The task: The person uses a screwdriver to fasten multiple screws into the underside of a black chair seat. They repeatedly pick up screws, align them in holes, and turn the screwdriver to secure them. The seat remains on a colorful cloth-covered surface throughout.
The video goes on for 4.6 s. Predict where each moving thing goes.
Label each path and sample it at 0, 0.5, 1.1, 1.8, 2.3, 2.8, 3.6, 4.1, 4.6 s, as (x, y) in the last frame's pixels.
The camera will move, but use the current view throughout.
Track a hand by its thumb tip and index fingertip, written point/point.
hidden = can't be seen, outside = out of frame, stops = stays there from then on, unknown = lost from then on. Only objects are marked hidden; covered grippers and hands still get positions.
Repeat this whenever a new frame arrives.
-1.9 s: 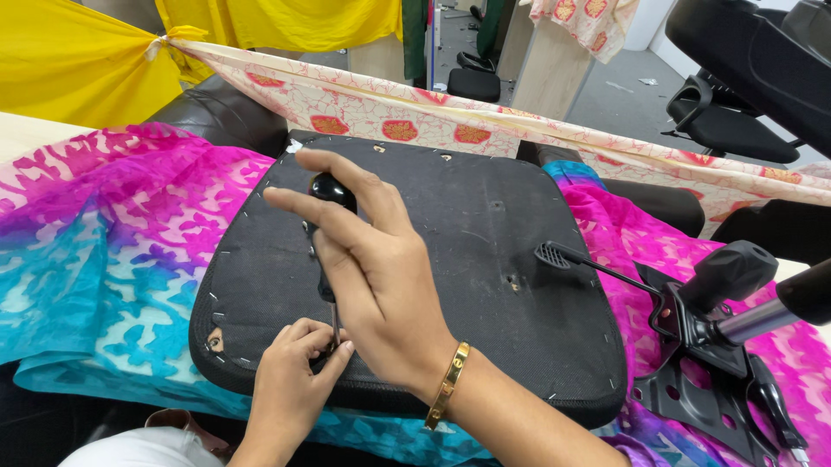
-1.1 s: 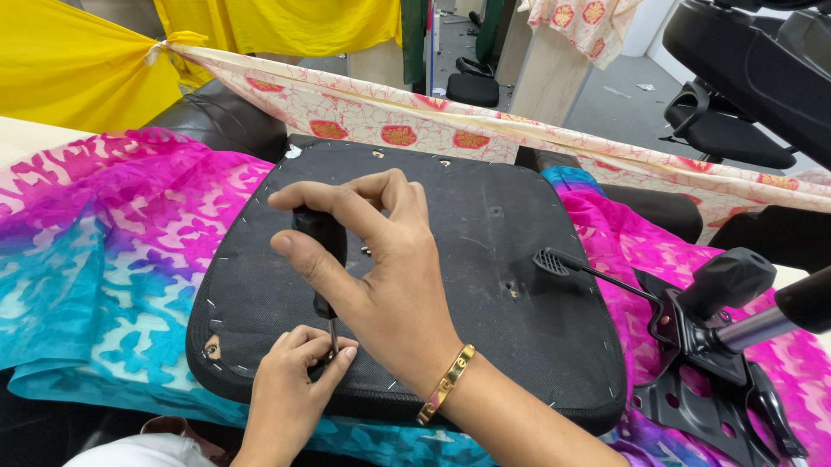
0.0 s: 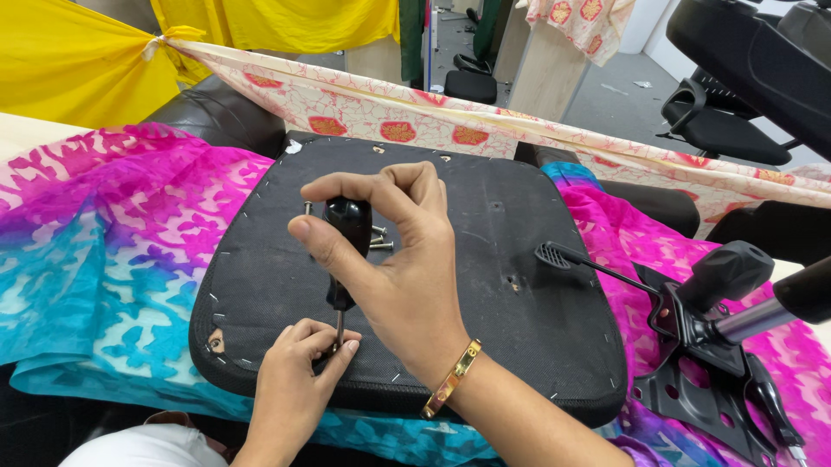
black-handled screwdriver: (345, 266) (366, 265) (342, 261) (342, 264) (341, 262) (349, 273) (344, 264) (351, 258) (358, 259)
left hand: (355, 344)/(355, 337) (357, 342)/(355, 338) (358, 339)/(343, 349) (358, 336)/(343, 346) (356, 336)/(340, 345) (355, 340)/(347, 338) (354, 339)/(348, 335) (355, 342)/(350, 331) (356, 340)/(353, 330)
right hand: (298, 230)/(309, 198) (317, 219)/(340, 196) (298, 245)/(310, 195) (354, 239)/(333, 201) (355, 241)/(342, 198) (315, 248)/(327, 203) (341, 235)/(316, 190) (364, 219)/(328, 181) (340, 215)/(348, 179)

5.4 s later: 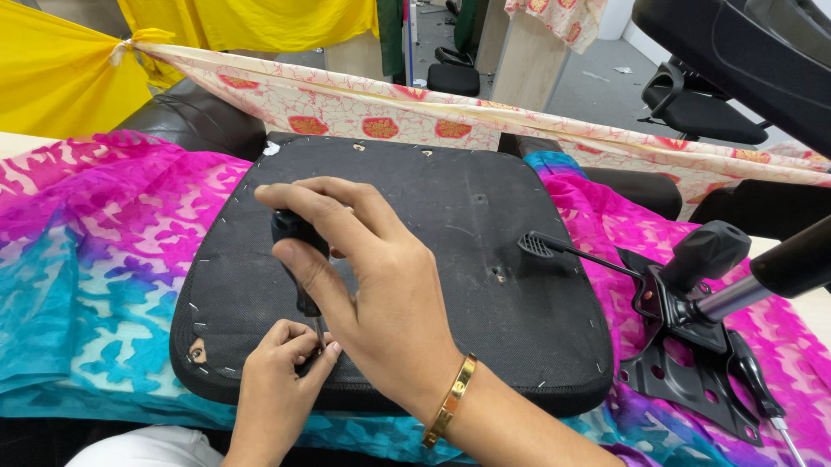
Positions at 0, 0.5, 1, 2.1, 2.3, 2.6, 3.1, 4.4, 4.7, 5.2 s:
black-handled screwdriver: (304, 272) (330, 271) (324, 264) (346, 270) (335, 262) (333, 269) (328, 264) (331, 261) (333, 260) (349, 268)
right hand: (283, 251)/(277, 195) (288, 239)/(317, 201) (332, 219)/(312, 179) (306, 240)/(324, 196) (348, 214)/(330, 183) (295, 252)/(336, 201) (324, 246)/(312, 187) (290, 234)/(288, 183) (312, 229)/(299, 186) (307, 249)/(316, 220)

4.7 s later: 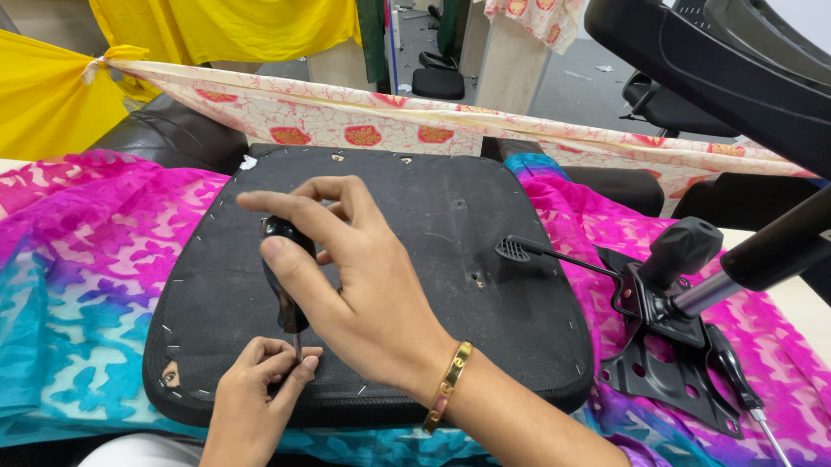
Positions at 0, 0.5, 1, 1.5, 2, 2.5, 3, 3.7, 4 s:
black-handled screwdriver: (290, 282) (308, 288) (282, 297) (289, 296) (292, 293) stops
right hand: (265, 252)/(252, 210) (263, 272)/(274, 241) (271, 283)/(242, 220) (284, 268)/(268, 200) (264, 270)/(261, 206) (243, 280)/(278, 211) (255, 273)/(262, 225) (286, 258)/(255, 202) (249, 281)/(262, 222)

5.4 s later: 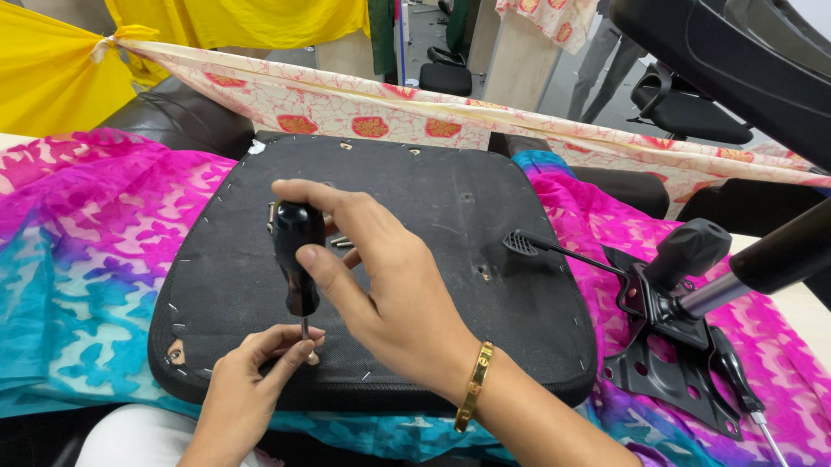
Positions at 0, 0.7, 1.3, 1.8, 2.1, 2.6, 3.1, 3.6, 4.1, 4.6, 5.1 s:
black-handled screwdriver: (300, 266) (322, 266) (309, 270) (305, 271) (308, 271) (309, 270) (308, 268) (310, 266) (304, 286) (306, 271) (301, 268)
left hand: (310, 342)/(318, 335) (319, 348)/(318, 335) (319, 344)/(322, 342) (320, 342)/(327, 342) (317, 344)/(325, 331) (320, 343)/(324, 333) (318, 348)/(320, 331) stops
right hand: (299, 264)/(301, 197) (284, 241)/(330, 189) (272, 260)/(285, 203) (271, 270)/(287, 204) (269, 267)/(291, 211) (273, 270)/(281, 210) (281, 243)/(265, 198) (298, 236)/(266, 187) (280, 259)/(242, 191) (257, 246)/(278, 206) (268, 257)/(266, 204)

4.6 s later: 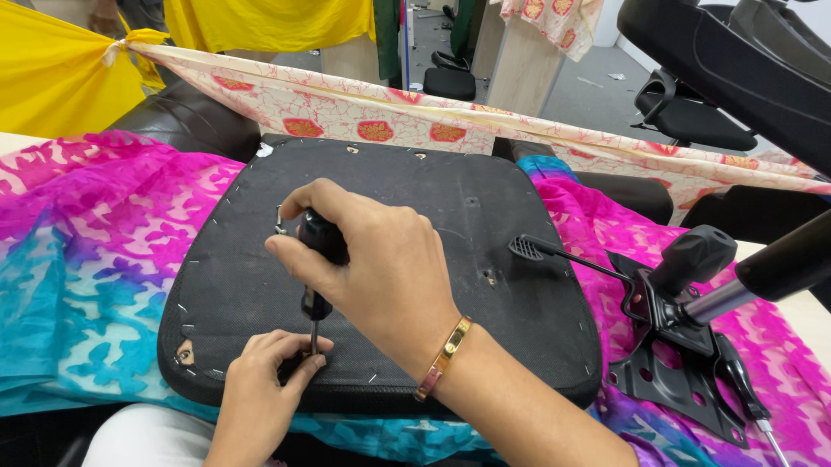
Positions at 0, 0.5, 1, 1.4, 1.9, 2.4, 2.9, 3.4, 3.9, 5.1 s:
black-handled screwdriver: (318, 274) (313, 271) (299, 293) (327, 281) (306, 285) (310, 275) (289, 287) (289, 287) (298, 282) (285, 265)
left hand: (328, 358)/(326, 344) (329, 354)/(326, 344) (326, 355)/(325, 347) (325, 354)/(325, 344) (329, 355)/(325, 345) (327, 353)/(327, 344) (328, 355)/(328, 341) (330, 352)/(328, 341) (326, 352)/(327, 340) (324, 284)/(318, 304)
right hand: (270, 249)/(291, 209) (281, 260)/(279, 207) (269, 300)/(247, 221) (288, 248)/(340, 226) (278, 279)/(319, 234) (279, 255)/(336, 226) (261, 281)/(291, 232) (246, 271)/(289, 223) (259, 247)/(320, 220) (267, 271)/(309, 224)

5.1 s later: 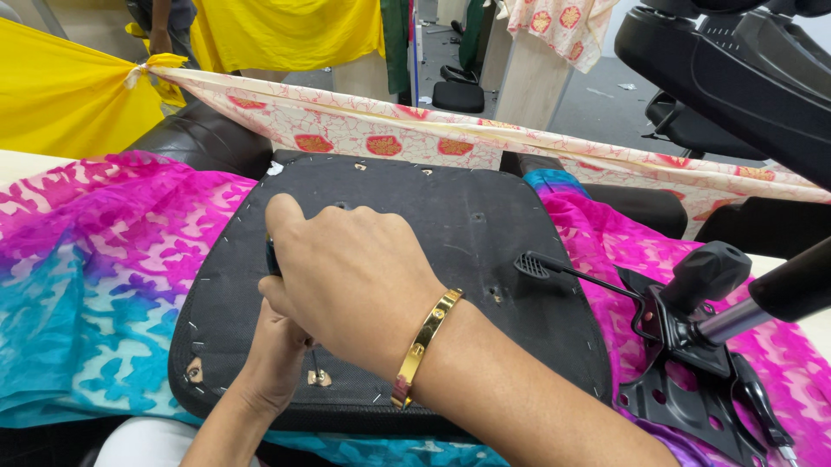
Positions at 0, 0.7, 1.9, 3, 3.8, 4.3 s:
black-handled screwdriver: (286, 285) (279, 268) (286, 268) (280, 272) (306, 269) (269, 269)
left hand: (325, 302)/(319, 322) (346, 281)/(340, 318) (344, 272)/(344, 303) (346, 274)/(343, 294) (351, 280)/(350, 299) (337, 269)/(333, 273)
right hand: (267, 293)/(308, 246) (269, 294)/(314, 251) (261, 290)/(313, 253) (253, 301)/(310, 257) (280, 284)/(322, 246) (236, 293)/(302, 265)

